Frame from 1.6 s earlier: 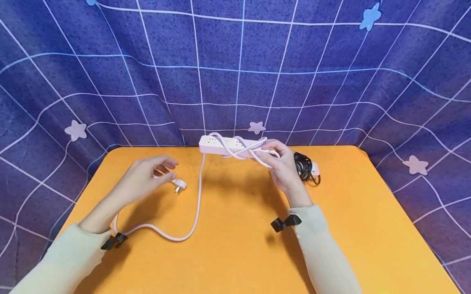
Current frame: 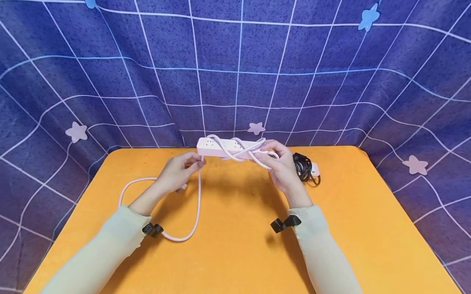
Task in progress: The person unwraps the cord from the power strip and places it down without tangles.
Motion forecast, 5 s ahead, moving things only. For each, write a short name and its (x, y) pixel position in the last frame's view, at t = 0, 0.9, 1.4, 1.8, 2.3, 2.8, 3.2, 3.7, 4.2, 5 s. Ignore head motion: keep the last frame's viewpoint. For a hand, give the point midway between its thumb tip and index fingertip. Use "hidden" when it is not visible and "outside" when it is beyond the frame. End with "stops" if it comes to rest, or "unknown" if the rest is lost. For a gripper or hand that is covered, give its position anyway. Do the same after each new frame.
left hand: (200, 163) (190, 150) (184, 144) (182, 144) (178, 147) (174, 155) (171, 163) (169, 173) (170, 178) (171, 188)

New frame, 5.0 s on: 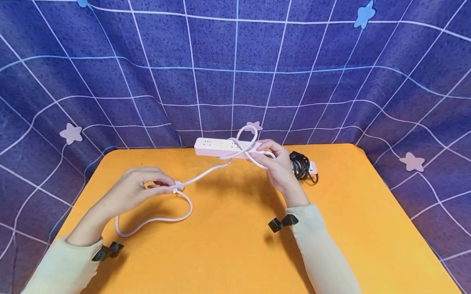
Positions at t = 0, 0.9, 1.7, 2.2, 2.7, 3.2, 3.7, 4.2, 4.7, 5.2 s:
pink power strip with pale cord: (230, 149) (228, 150) (227, 152) (227, 151) (227, 151) (227, 152) (226, 153) (224, 156) stops
left hand: (168, 188) (162, 206) (168, 211) (174, 184) (189, 169) (192, 169) (192, 172) (186, 161) (185, 147) (179, 134)
right hand: (251, 154) (249, 155) (248, 156) (249, 155) (250, 155) (249, 155) (248, 157) (247, 159) stops

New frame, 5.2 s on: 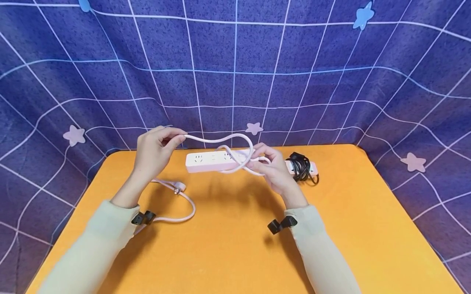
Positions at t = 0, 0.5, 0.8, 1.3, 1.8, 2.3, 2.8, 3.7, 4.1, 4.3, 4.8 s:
pink power strip with pale cord: (223, 160) (226, 156) stops
left hand: (179, 135) (167, 136) (155, 141) (141, 150) (124, 166) (102, 185) (116, 211) (145, 247) (151, 237) (156, 213) (184, 186)

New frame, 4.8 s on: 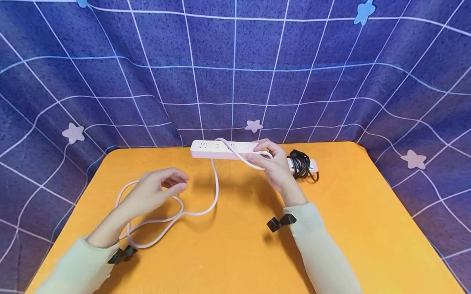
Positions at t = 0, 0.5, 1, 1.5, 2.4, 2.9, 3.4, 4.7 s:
left hand: (183, 183) (198, 180) (207, 189) (211, 188) (207, 183) (195, 166) (178, 156) (140, 168)

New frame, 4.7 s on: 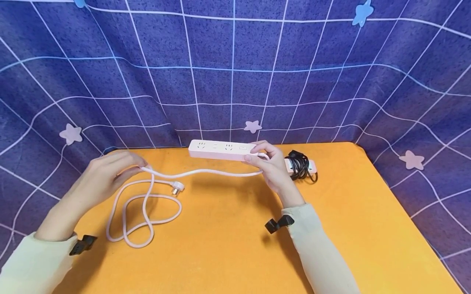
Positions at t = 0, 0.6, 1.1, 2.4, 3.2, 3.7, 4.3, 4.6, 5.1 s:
pink power strip with pale cord: (224, 150) (216, 153) (210, 156) (174, 167) (156, 172) (154, 173) (154, 174) stops
left hand: (138, 169) (133, 188) (136, 203) (113, 229) (114, 235) (108, 231) (108, 220) (122, 202) (154, 171)
right hand: (245, 156) (239, 160) (233, 163) (187, 167) (172, 174) (171, 176) (177, 174) (204, 162) (287, 147)

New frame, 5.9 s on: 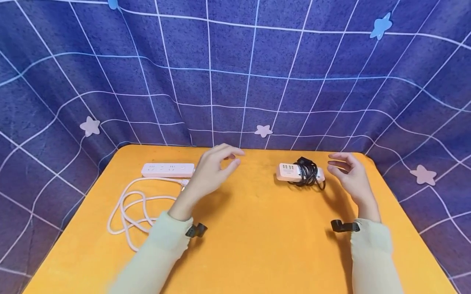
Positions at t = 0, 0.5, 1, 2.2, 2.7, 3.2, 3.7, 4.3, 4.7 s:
power strip wrapped in black cord: (300, 172) (300, 172) (300, 172) (297, 171) (297, 171) (296, 171) (292, 169) (279, 161) (264, 162)
left hand: (237, 157) (248, 161) (249, 163) (247, 163) (246, 162) (245, 161) (243, 160) (230, 151) (216, 145)
right hand: (325, 162) (317, 172) (313, 178) (304, 176) (304, 175) (302, 174) (301, 174) (291, 168) (276, 168)

